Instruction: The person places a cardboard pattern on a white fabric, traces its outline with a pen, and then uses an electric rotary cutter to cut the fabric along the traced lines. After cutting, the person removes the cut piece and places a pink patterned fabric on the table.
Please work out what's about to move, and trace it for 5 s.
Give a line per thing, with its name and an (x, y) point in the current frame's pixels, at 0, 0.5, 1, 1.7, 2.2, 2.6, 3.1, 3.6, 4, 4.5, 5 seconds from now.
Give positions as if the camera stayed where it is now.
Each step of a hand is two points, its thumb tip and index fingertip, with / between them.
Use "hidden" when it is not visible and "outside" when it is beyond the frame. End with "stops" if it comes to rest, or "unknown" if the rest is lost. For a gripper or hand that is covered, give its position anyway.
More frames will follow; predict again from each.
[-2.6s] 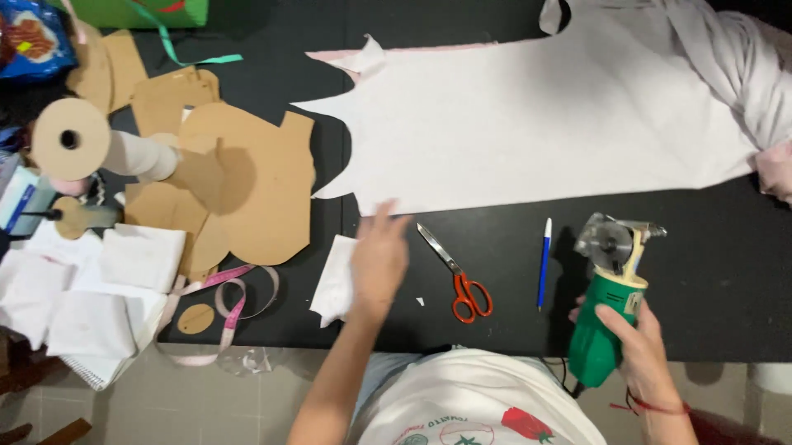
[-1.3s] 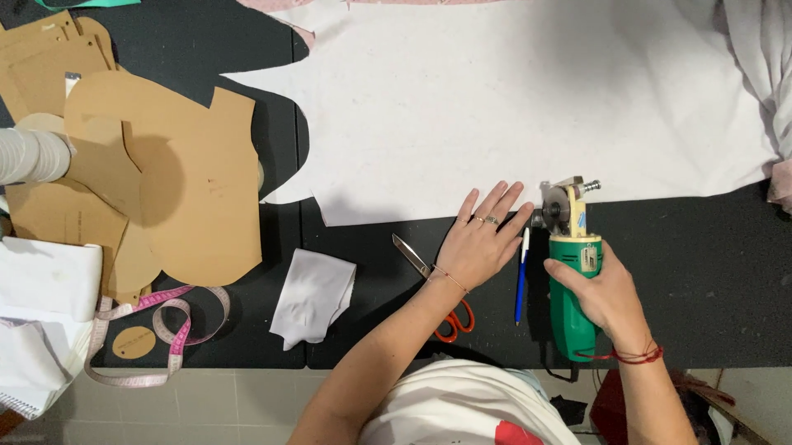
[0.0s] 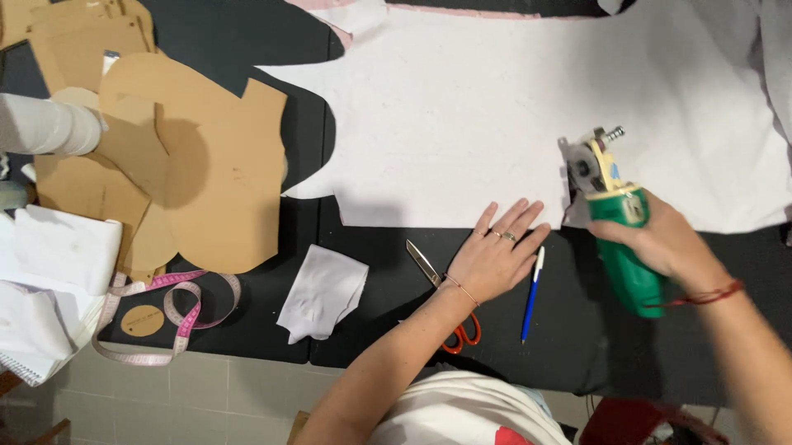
green electric rotary cutter: (615, 222) (644, 164) (616, 163) (580, 157) (535, 151) (475, 149) (459, 128) (433, 138) (402, 151) (403, 157) (480, 217)
left hand: (536, 256)/(549, 224) (534, 253)/(542, 230) (533, 253)/(540, 229) (534, 252)/(538, 230) (533, 252)/(538, 231) (530, 249)/(535, 233) (466, 226)/(449, 186) (468, 228)/(450, 185) (466, 226)/(448, 187) (363, 232)/(367, 235) (311, 227)/(320, 229)
right hand: (594, 228)/(608, 204) (649, 201)/(635, 159) (629, 199)/(604, 153) (591, 199)/(575, 153) (553, 193)/(527, 137) (491, 186)/(470, 140) (483, 161)/(462, 126) (459, 163)/(445, 140) (428, 180)/(416, 150) (432, 184)/(416, 153) (483, 263)/(473, 212)

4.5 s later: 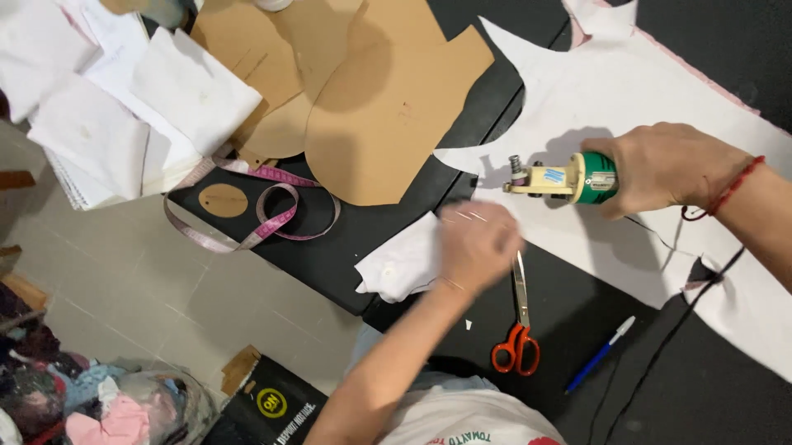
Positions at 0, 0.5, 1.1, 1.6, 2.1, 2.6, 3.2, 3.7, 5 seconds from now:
green electric rotary cutter: (584, 178) (635, 280) (455, 289) (459, 248) (467, 210) (476, 257) outside (687, 431) outside
long white fabric strip: hidden hidden (596, 243) (596, 243) (596, 243) (596, 243) (596, 243) (552, 265) (570, 349)
left hand: (509, 228)/(510, 232) (468, 199)/(472, 204) (455, 183)/(473, 184) (456, 179)/(476, 176) (455, 177)/(474, 174) (453, 181)/(475, 180) (510, 268)/(513, 240) (454, 303)/(463, 296) outside/(509, 329)
right hand: (604, 218)/(596, 180) (607, 312)/(621, 260) (434, 274)/(495, 289) (426, 232)/(473, 256) (452, 181)/(489, 233) (452, 256)/(479, 257) (617, 429)/outside (650, 418)/outside (603, 419)/(659, 397)

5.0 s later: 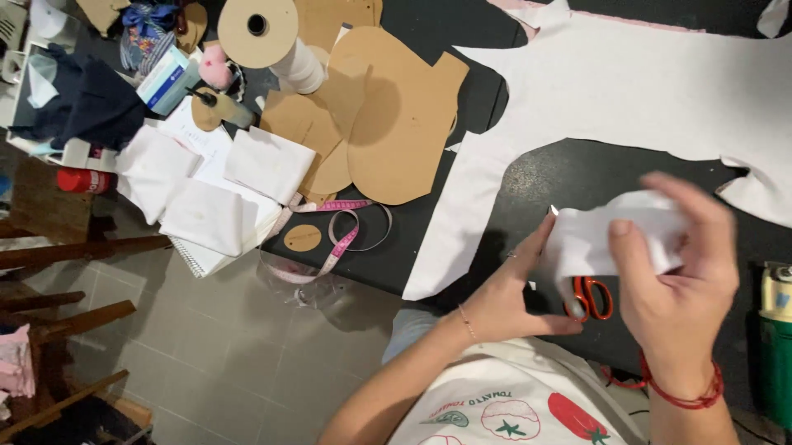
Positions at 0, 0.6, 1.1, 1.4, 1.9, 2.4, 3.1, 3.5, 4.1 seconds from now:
green electric rotary cutter: (777, 324) (777, 324) (777, 324) (777, 324) (791, 319) (723, 259) (718, 165) (736, 130) (779, 133)
folded white fabric strip: (455, 220) (455, 220) (454, 218) (441, 254) (437, 246) stops
long white fabric strip: (613, 235) (466, 231) (461, 225) (442, 257) (439, 246) stops
left hand: (573, 331)/(547, 215) (430, 284)/(421, 295) (433, 258)/(424, 253) (391, 233)/(388, 219) (585, 208)/(597, 204) (656, 159)/(677, 142) (654, 152)/(674, 139) (650, 158)/(669, 144) (647, 161)/(672, 142)
right hand: (626, 220)/(654, 184) (484, 155)/(489, 162) (476, 156)/(484, 148) (449, 265)/(450, 234) (744, 330)/outside (700, 265)/(685, 263) (680, 153)/(697, 184) (709, 133)/(710, 141) (765, 162)/(763, 138)

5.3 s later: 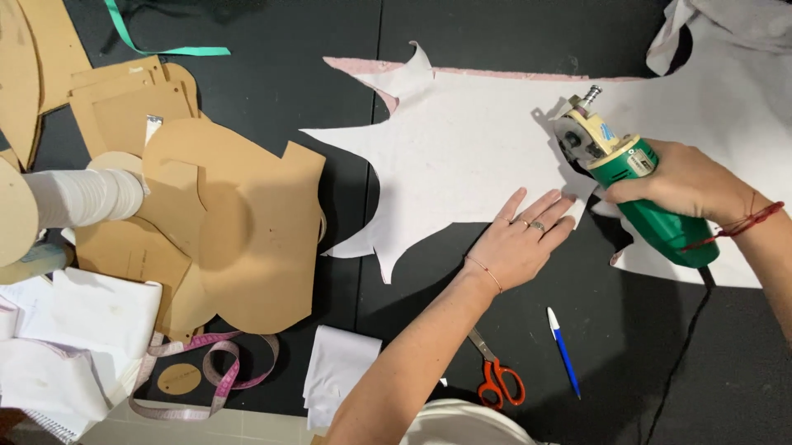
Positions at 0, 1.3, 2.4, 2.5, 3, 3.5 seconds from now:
green electric rotary cutter: (629, 171) (572, 68) (491, 56) (484, 56) (411, 60) (581, 119)
right hand: (607, 196)/(616, 176) (586, 109)/(565, 76) (526, 95)/(501, 63) (521, 96)/(500, 64) (463, 97)/(452, 76) (581, 153)/(585, 114)

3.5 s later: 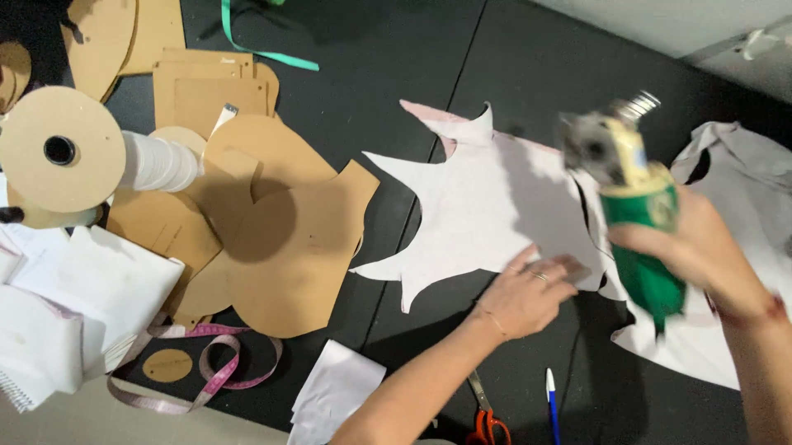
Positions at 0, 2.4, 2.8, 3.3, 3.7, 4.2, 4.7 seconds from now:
green electric rotary cutter: (637, 213) hidden outside (650, 369) (672, 311) (665, 300) (643, 286)
left hand: (556, 307)/(576, 292) (179, 436)/(171, 426) (415, 425)/(431, 410) (556, 320)/(573, 291) (553, 314)/(582, 299) (552, 321)/(572, 300) (550, 321)/(566, 304)

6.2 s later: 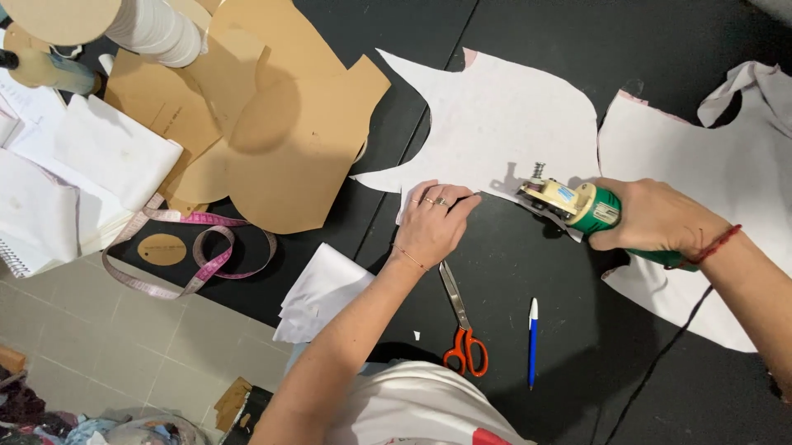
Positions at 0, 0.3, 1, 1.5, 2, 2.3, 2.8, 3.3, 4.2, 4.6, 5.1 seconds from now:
green electric rotary cutter: (594, 210) (572, 200) (526, 208) (498, 228) (488, 202) (474, 193) (451, 153) (448, 153) (545, 391) (524, 375) (496, 332)
rounded white fabric piece: (514, 127) (514, 127) (514, 127) (514, 127) (514, 127) (514, 127) (514, 127) (514, 127) (537, 218) stops
pointed white and pink fabric scrap: hidden hidden hidden hidden (427, 127) (430, 126) (411, 93) (398, 68) (433, 149) (441, 158) (436, 177)
left hand: (461, 207)/(478, 200) (458, 204)/(473, 203) (435, 185)/(436, 175) (427, 181)/(428, 179) (423, 177)/(426, 180) (402, 158)/(411, 164) (355, 86)/(372, 84) (345, 45)/(359, 25) (504, 310)/(542, 286) (439, 226)/(451, 229) (457, 256)/(462, 245)
right hand: (592, 244)/(578, 195) (568, 233)/(557, 179) (513, 238)/(518, 206) (463, 241)/(502, 216) (449, 215)/(496, 193) (432, 195)/(483, 187) (409, 132)/(454, 154) (413, 137)/(448, 151) (527, 383)/(547, 370) (507, 375)/(526, 353) (467, 337)/(499, 319)

